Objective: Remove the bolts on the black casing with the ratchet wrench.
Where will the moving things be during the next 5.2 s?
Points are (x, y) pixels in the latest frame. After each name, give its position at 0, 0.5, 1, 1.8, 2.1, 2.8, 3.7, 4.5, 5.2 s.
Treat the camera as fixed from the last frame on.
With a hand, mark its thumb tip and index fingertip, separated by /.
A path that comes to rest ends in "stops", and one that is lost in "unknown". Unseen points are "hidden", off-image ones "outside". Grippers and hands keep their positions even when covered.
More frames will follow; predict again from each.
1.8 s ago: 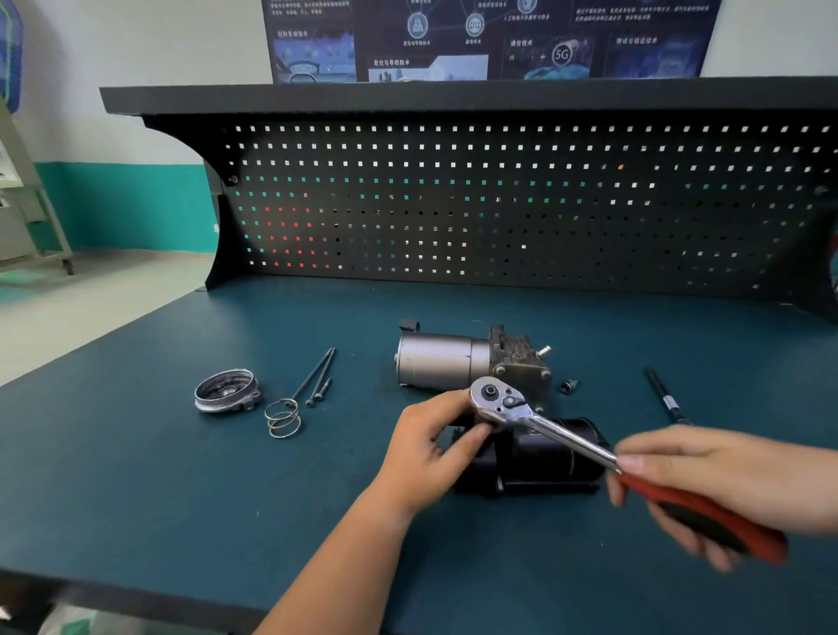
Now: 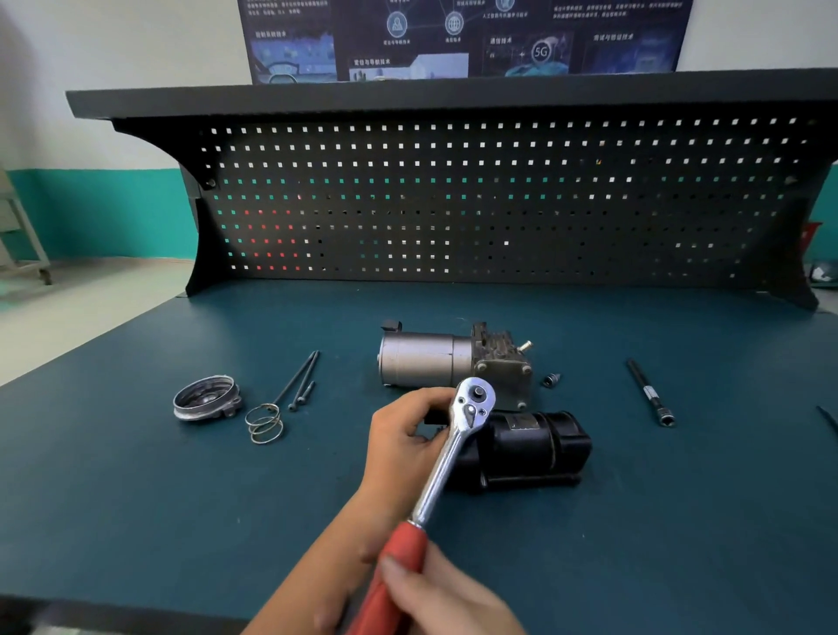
red-handled ratchet wrench: hidden hidden (522, 531) (488, 530) (475, 529) (572, 494) (631, 473) stops
black cylindrical casing: hidden hidden (510, 449) (510, 448) (510, 448) (508, 449) (494, 454) (505, 448) (505, 448)
small silver bolt: hidden hidden hidden (465, 420) (484, 417) (463, 392) (420, 417) hidden hidden

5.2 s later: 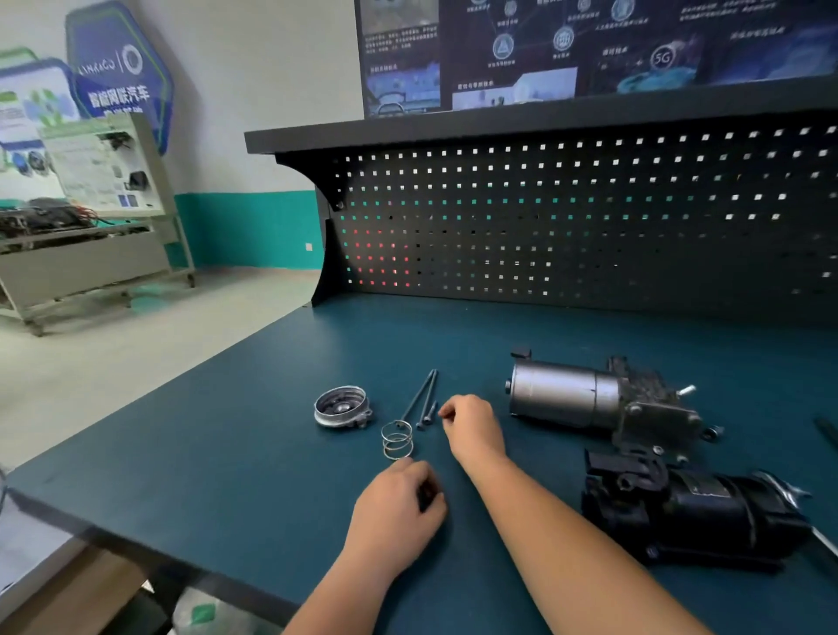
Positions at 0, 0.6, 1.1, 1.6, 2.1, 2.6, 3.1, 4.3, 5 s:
red-handled ratchet wrench: (825, 542) (825, 542) outside (820, 603) (805, 595) (802, 597) (821, 603) outside (691, 588)
black cylindrical casing: (687, 513) (687, 513) (687, 513) (700, 521) (704, 523) (706, 524) (710, 528) (708, 533) (721, 537)
left hand: (442, 488)/(439, 485) (606, 583)/(626, 577) (816, 527)/(813, 512) (677, 472)/(649, 442) (677, 471)/(655, 443) (675, 471)/(656, 443) (679, 470)/(660, 444) (681, 470)/(659, 445) (676, 457)/(685, 439)
right hand: (453, 415)/(441, 412) (734, 539)/(742, 535) outside (795, 612)/(757, 557) (782, 606)/(745, 545) (779, 611)/(744, 546) (807, 626)/(752, 549) outside/(791, 508) (637, 598)/(623, 573)

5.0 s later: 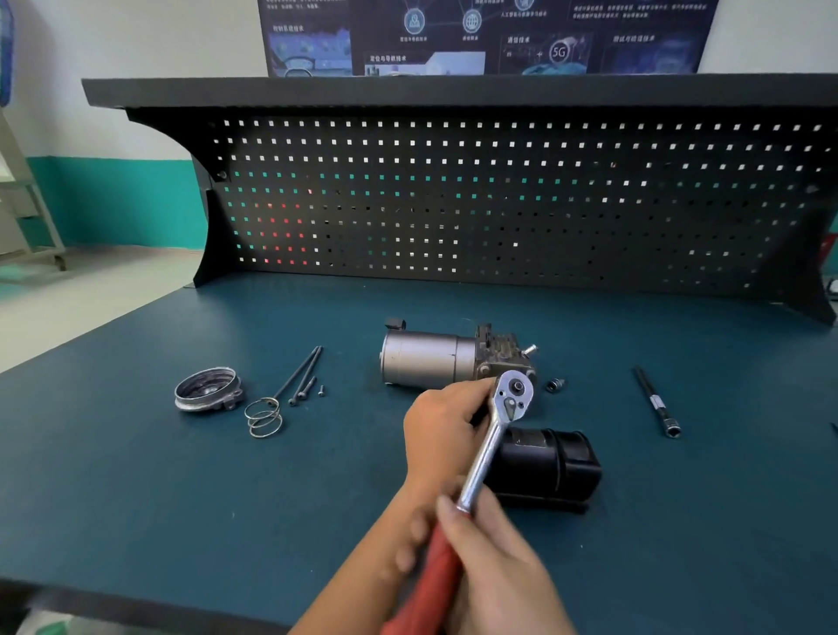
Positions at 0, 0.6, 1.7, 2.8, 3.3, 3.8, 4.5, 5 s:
red-handled ratchet wrench: (463, 508) (542, 515) (627, 467) (651, 422) (630, 501) (461, 493) (644, 389) (469, 479)
black cylindrical casing: (521, 466) (524, 455) (529, 467) (539, 473) (537, 473) (538, 471) stops
left hand: (496, 404)/(500, 388) (513, 415)/(515, 379) (514, 399)/(495, 390) (514, 425)/(498, 418) (515, 427)/(508, 391) (522, 432)/(496, 427) (516, 437)/(496, 407) (514, 453)/(497, 420)
right hand: (418, 524)/(413, 505) (492, 577)/(509, 532) (656, 537)/(628, 508) (669, 465)/(683, 450) (618, 505)/(624, 529) (480, 488)/(439, 522) (629, 396)/(681, 400) (429, 455)/(377, 499)

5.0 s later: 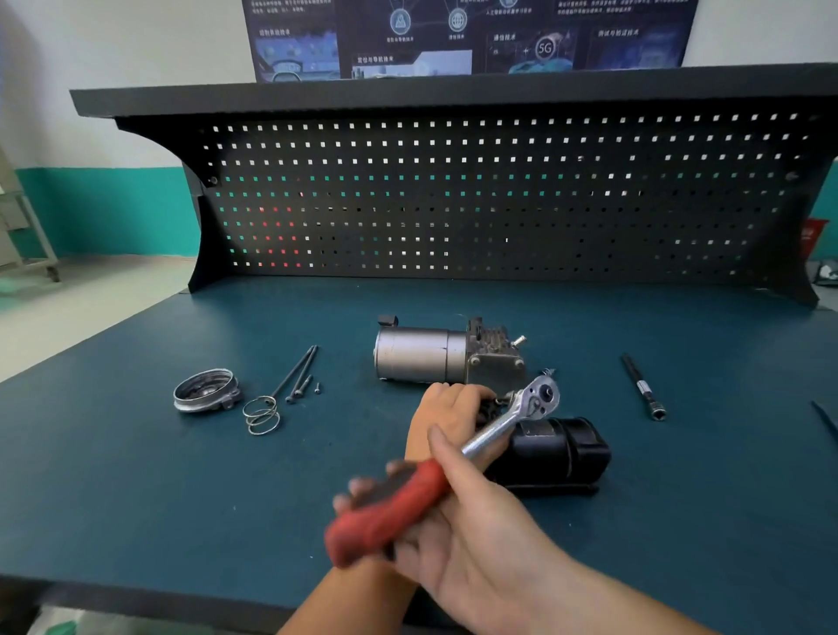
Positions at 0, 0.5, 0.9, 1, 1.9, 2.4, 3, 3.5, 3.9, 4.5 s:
red-handled ratchet wrench: (456, 458) (592, 488) (597, 487) (590, 484) (572, 486) (582, 489) (588, 483) (581, 484) (575, 490) (565, 489)
left hand: (504, 439)/(487, 408) (505, 429)/(488, 404) (510, 421)/(494, 405) (506, 421)/(493, 405) stops
right hand: (417, 437)/(370, 481) (537, 529)/(577, 569) (574, 518)/(595, 562) (570, 519)/(589, 559) (549, 519)/(565, 560) (559, 511)/(578, 557) (558, 502)/(581, 550) (554, 506)/(575, 553) (552, 533)/(572, 570) (530, 531)/(545, 563)

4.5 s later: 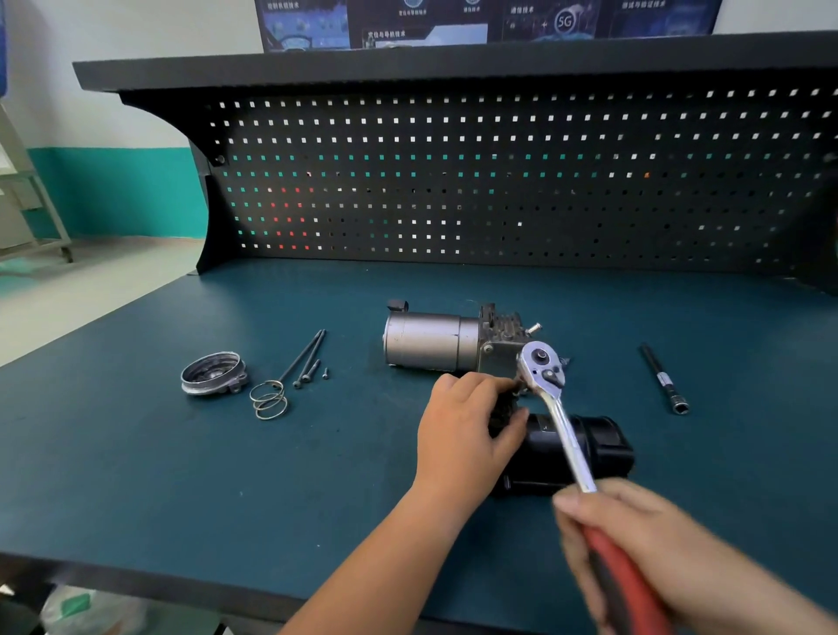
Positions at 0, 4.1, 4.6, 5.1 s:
red-handled ratchet wrench: (588, 488) (672, 401) (624, 451) (562, 515)
left hand: (521, 405)/(511, 388) (525, 436)/(501, 399) stops
right hand: (550, 532)/(564, 565) (658, 416)/(701, 454) unknown

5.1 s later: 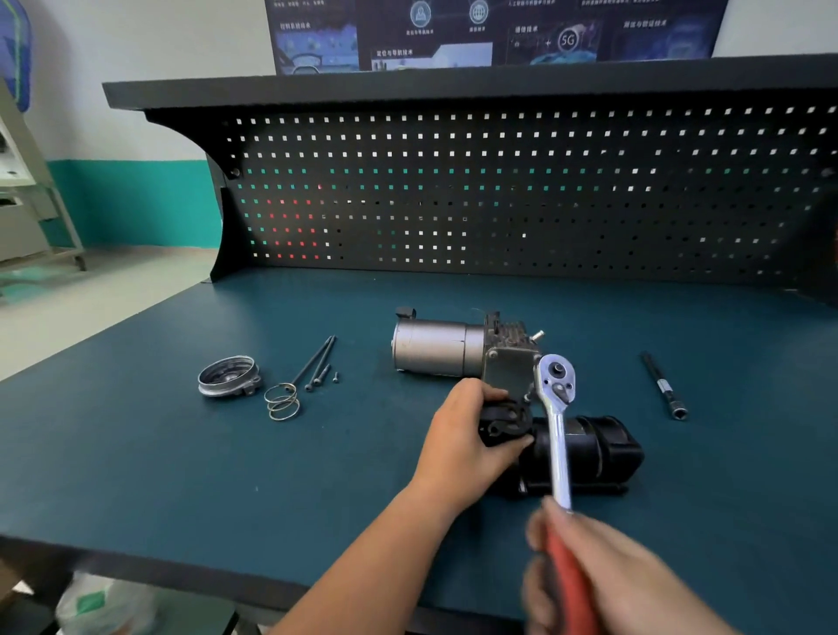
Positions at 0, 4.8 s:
red-handled ratchet wrench: (562, 504) (578, 474)
black cylindrical casing: (558, 453) (521, 433)
left hand: (530, 438)/(508, 403) (492, 415)/(470, 385)
right hand: (549, 539)/(547, 581) (562, 507)/(571, 540)

